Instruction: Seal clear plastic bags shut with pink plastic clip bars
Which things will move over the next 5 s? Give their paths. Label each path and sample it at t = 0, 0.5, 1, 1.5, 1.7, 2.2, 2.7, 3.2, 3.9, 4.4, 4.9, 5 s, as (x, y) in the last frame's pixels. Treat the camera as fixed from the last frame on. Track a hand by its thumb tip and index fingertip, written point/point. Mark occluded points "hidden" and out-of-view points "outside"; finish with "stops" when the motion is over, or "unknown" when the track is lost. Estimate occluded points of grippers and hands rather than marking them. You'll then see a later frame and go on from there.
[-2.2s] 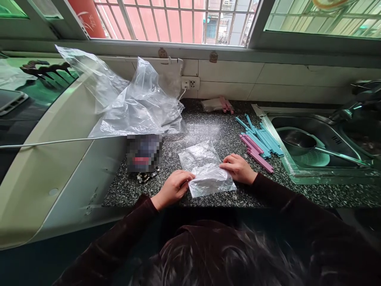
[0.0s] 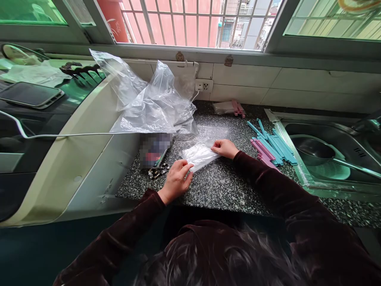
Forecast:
small clear plastic bag: (200, 156) (200, 155) (199, 155) (197, 156) (197, 157) (198, 160) (198, 160) (202, 159) (206, 161) (209, 161) (207, 162) (206, 163)
left hand: (191, 172)/(194, 166) (193, 175)/(199, 172) (196, 176)/(199, 173) (194, 179)/(199, 176) (194, 185)/(198, 182) (188, 178)/(191, 169) (185, 177)/(190, 171) (199, 172)/(199, 173) (206, 169)/(207, 165) (208, 165)/(211, 162) (207, 168)/(206, 159) (210, 171)/(207, 161)
right hand: (211, 149)/(214, 151) (209, 146)/(213, 149) (216, 151)/(218, 154) (214, 154)/(216, 156) (215, 153)/(216, 155) (210, 165)/(212, 165) (198, 177)/(201, 178) (206, 171)/(206, 165) (216, 164)/(215, 166) stops

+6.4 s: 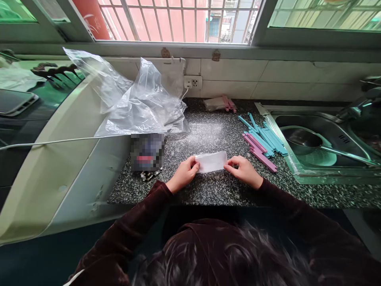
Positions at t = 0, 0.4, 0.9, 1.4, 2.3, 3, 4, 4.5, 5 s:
small clear plastic bag: (211, 162) (213, 161) (209, 163) (208, 162) (208, 163) (215, 161) (200, 157) (202, 156) (207, 152)
left hand: (199, 163)/(195, 167) (201, 161)/(200, 163) (197, 166)/(198, 154) (197, 165)/(197, 155) (210, 175)/(212, 173) (210, 165)/(211, 167) (203, 141)/(201, 146) (204, 144)/(203, 149) (206, 146)/(203, 155)
right hand: (224, 165)/(227, 168) (226, 165)/(227, 170) (222, 166)/(224, 171) (222, 165)/(225, 169) (221, 174)/(222, 172) (217, 167)/(217, 154) (214, 151)/(219, 155) (212, 147)/(216, 151) (207, 135)/(209, 139)

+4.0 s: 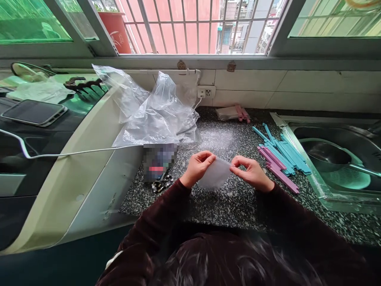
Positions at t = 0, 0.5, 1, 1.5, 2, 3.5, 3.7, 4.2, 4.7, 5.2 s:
small clear plastic bag: (214, 172) (216, 172) (221, 168) (230, 166) (226, 169) (223, 172) (222, 172) (221, 173) (216, 169) (213, 169)
left hand: (218, 156)/(215, 161) (220, 160)/(216, 164) (221, 162)/(217, 170) (223, 164)/(221, 176) (223, 165)/(219, 174) (222, 166)/(219, 173) (222, 165)/(218, 174) (222, 165)/(218, 171) (213, 156)/(214, 161) (214, 157)/(213, 161)
right hand: (230, 167)/(234, 171) (227, 163)/(231, 167) (223, 150)/(224, 154) (230, 145)/(232, 149) (225, 151)/(228, 156) (222, 155)/(223, 158) (222, 155)/(223, 158) (219, 158)/(221, 161) (221, 154)/(224, 158) (217, 158)/(221, 162)

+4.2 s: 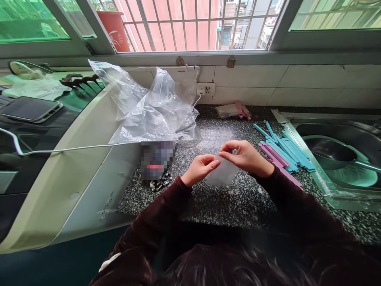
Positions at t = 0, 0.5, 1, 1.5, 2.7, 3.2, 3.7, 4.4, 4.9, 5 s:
small clear plastic bag: (221, 169) (216, 166) (213, 166) (208, 163) (206, 161) (206, 161) (210, 166) stops
left hand: (222, 161)/(218, 168) (213, 152)/(214, 158) (214, 152)/(213, 157) (203, 145)/(205, 149) (200, 144)/(203, 149) (202, 144)/(203, 149) (208, 148)/(209, 153) (214, 155)/(214, 157) (213, 154)/(213, 153) (213, 153)/(213, 153)
right hand: (219, 153)/(221, 157) (221, 150)/(224, 154) (217, 154)/(221, 158) (212, 156)/(218, 162) (207, 170)/(214, 173) (209, 168)/(214, 170) (216, 151)/(220, 156) (256, 145)/(257, 145) (292, 183)/(294, 186) (292, 183)/(294, 186)

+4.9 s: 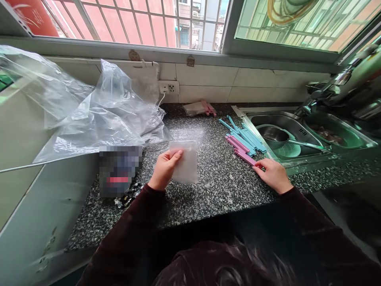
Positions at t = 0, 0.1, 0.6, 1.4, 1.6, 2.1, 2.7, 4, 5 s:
small clear plastic bag: (184, 162) (184, 162) (184, 162) (184, 161) (184, 162) (185, 166) (186, 170) stops
pink plastic clip bar: (244, 158) (244, 158) (244, 158) (243, 162) (238, 160) (203, 146) (185, 153) stops
left hand: (184, 152)/(185, 151) (184, 151)/(185, 151) (185, 152)/(185, 153) (184, 151)/(185, 154) (185, 152)/(185, 155) (187, 153)/(188, 153) (190, 158)/(191, 157) (188, 153)/(192, 156) (181, 147)/(190, 157)
right hand: (253, 165)/(255, 167) (253, 165)/(255, 167) (253, 165)/(254, 164) (248, 163)/(249, 166) (244, 163)/(246, 165) (212, 152)/(213, 153) (196, 155)/(196, 158) stops

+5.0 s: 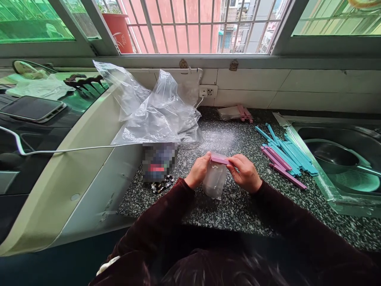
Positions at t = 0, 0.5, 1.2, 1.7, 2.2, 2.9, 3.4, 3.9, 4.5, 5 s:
pink plastic clip bar: (220, 160) (220, 160) (220, 160) (219, 159) (220, 160) (222, 158) (227, 157) (229, 156) (232, 156) (235, 155)
left hand: (214, 151)/(219, 162) (211, 152)/(221, 161) (209, 152)/(216, 161) (209, 150)/(216, 159) (209, 149)/(215, 160) (209, 149)/(214, 157) (208, 149)/(212, 158) (207, 148)/(213, 158) (205, 148)/(209, 156) (203, 147)/(207, 154)
right hand: (227, 165)/(224, 162) (228, 165)/(224, 161) (229, 166)/(224, 160) (228, 165)/(223, 159) (228, 164)/(223, 159) (231, 160)/(226, 157) (235, 157)/(231, 154) (238, 156)/(234, 153) (242, 156)/(238, 150) (244, 155)/(240, 148)

